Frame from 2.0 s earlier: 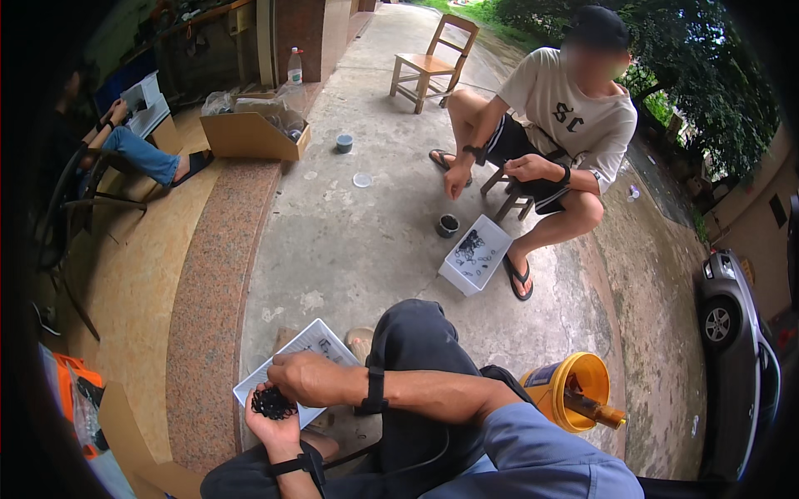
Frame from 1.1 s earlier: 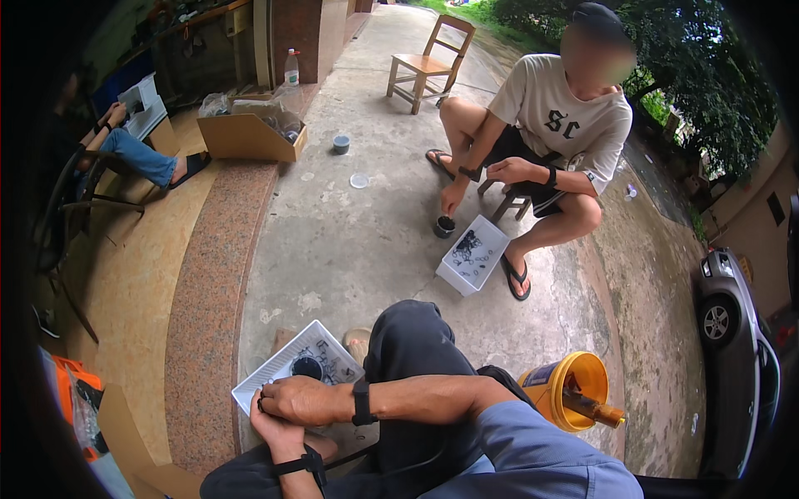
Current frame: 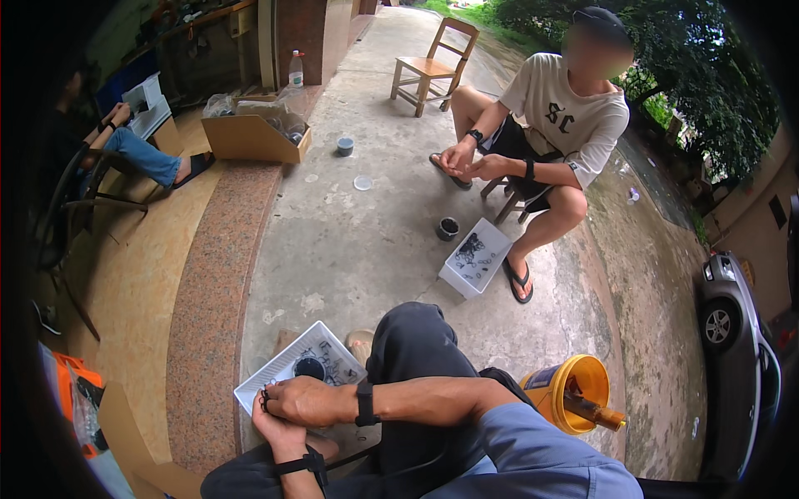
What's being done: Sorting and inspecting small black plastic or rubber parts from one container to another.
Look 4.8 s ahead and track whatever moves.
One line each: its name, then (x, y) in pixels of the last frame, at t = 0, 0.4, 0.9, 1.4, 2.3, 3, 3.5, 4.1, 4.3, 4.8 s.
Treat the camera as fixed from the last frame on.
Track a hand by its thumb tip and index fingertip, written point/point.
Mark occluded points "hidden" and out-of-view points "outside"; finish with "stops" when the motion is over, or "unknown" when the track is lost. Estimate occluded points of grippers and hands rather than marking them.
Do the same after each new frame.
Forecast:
left hand: (260, 389)/(270, 386) (257, 389)/(267, 384) (249, 395)/(256, 393) (247, 391)/(253, 389) (248, 390)/(257, 389) stops
right hand: (285, 413)/(278, 405) (283, 413)/(279, 405) (293, 393)/(292, 389) (298, 371)/(295, 369) (298, 421)/(287, 402) (290, 404)/(286, 398) (300, 375)/(299, 371) (295, 411)/(284, 397) (294, 409)/(291, 402) (292, 402)/(288, 395)

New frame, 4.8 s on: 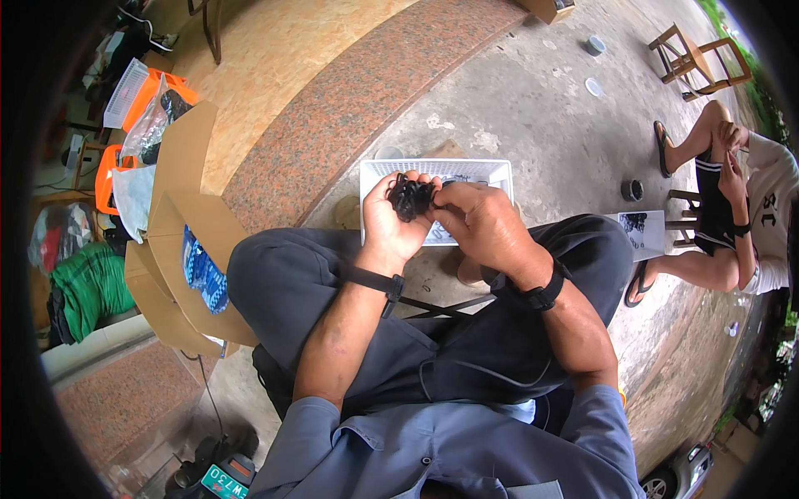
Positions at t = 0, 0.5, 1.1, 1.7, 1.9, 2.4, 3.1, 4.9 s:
small black rubber ring: (436, 207) (469, 188) (464, 190) hidden hidden hidden hidden hidden
left hand: (397, 174)/(409, 177) (393, 174)/(407, 176) (397, 174)/(410, 174) (408, 177)/(425, 174) (396, 179)/(419, 176) (402, 176)/(426, 176) (400, 175)/(425, 174) (397, 173)/(405, 176)
right hand: (441, 216)/(444, 206) (474, 194)/(477, 189) (474, 191)/(470, 184) (431, 222)/(429, 182) (419, 222)/(422, 201) (418, 218)/(421, 206) (418, 217)/(420, 207) (456, 194)/(462, 181)

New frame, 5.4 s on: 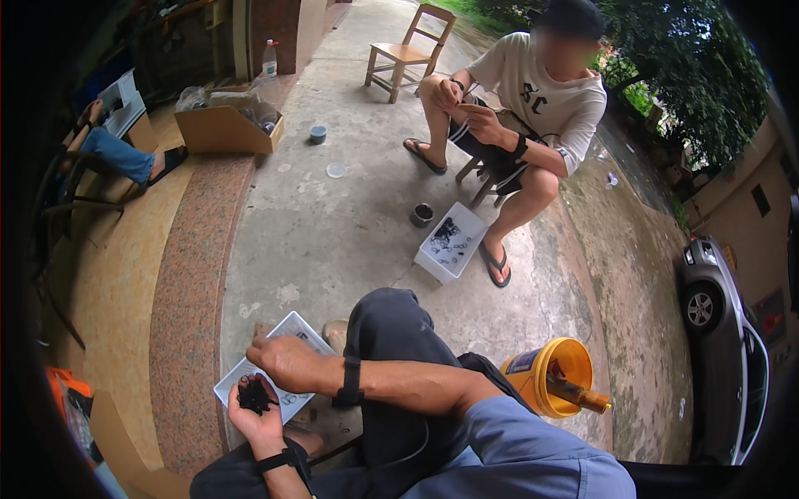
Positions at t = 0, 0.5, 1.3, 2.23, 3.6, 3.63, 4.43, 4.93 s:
right hand: (268, 371)/(262, 361) (268, 373)/(263, 363) (273, 370)/(269, 362) (266, 406)/(263, 399) (272, 364)/(269, 356) (273, 371)/(270, 363) (271, 405)/(266, 396) (269, 399)/(265, 394)

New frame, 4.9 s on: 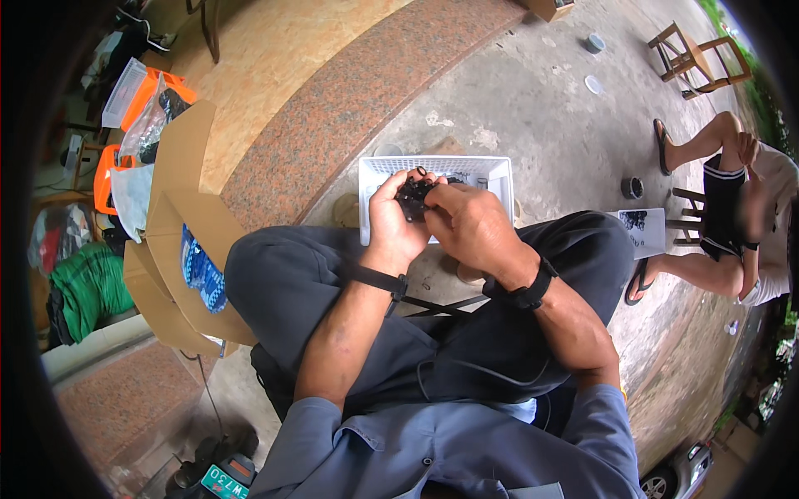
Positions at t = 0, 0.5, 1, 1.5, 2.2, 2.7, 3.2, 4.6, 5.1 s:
left hand: (404, 172)/(416, 177) (407, 171)/(419, 175) (405, 172)/(418, 177) (402, 172)/(415, 178) (404, 172)/(413, 178) (404, 172)/(415, 179) (419, 180)/(428, 184) (403, 168)/(415, 175) (399, 167)/(412, 174)
right hand: (434, 214)/(435, 206) (443, 213)/(451, 207) (443, 215)/(446, 212) (472, 193)/(472, 187) (437, 210)/(440, 205) (466, 191)/(471, 190) (443, 197)/(447, 189) (477, 187)/(476, 178) (481, 183)/(482, 182)

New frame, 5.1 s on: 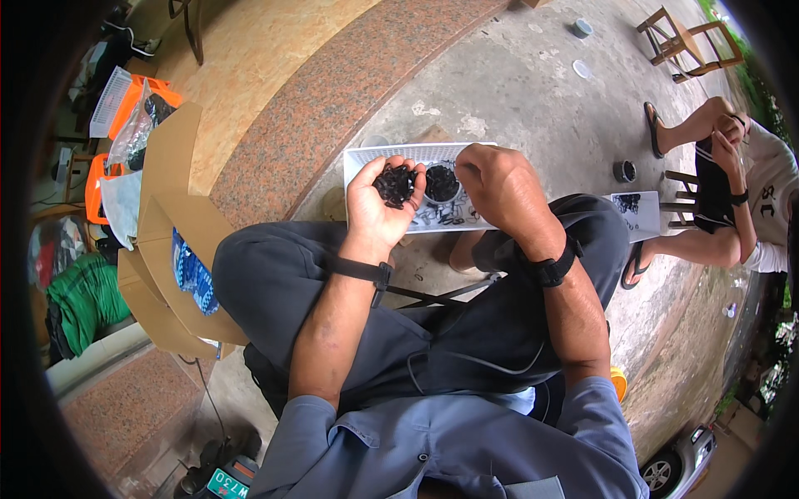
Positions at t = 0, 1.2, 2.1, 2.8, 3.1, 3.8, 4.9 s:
small black rubber ring: hidden hidden hidden (429, 184) (448, 173) hidden hidden
right hand: (466, 168)/(467, 168) (422, 200)/(424, 196) (415, 212)/(424, 190) (438, 190)/(441, 185) (452, 180)/(458, 175) (422, 198)/(425, 190) (466, 176)/(465, 170)

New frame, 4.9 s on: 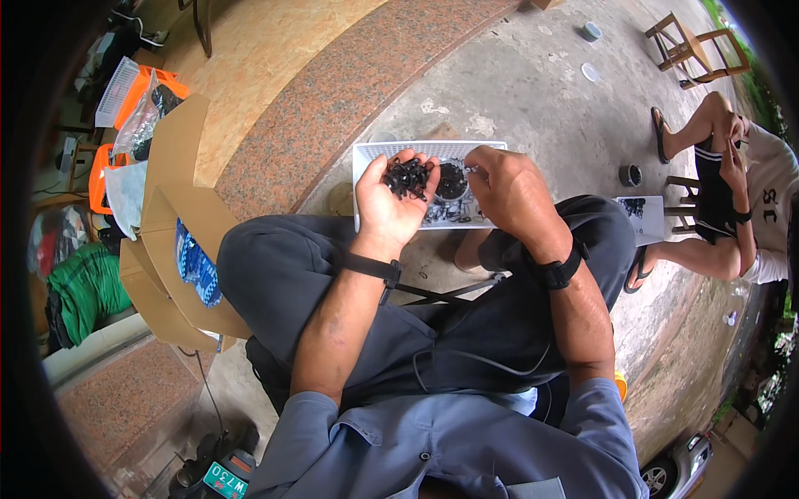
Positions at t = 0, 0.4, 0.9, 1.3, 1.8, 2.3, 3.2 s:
left hand: (383, 156)/(409, 155) (384, 157)/(408, 155) (388, 156)/(410, 155) (391, 158)/(414, 157) (391, 156)/(408, 156) (399, 161)/(414, 158) (398, 158)/(419, 160)
right hand: (477, 173)/(475, 167) (480, 170)/(477, 165) (438, 204)/(441, 191) (429, 200)/(435, 196) (469, 179)/(470, 172) (438, 197)/(442, 175) (434, 198)/(435, 186)

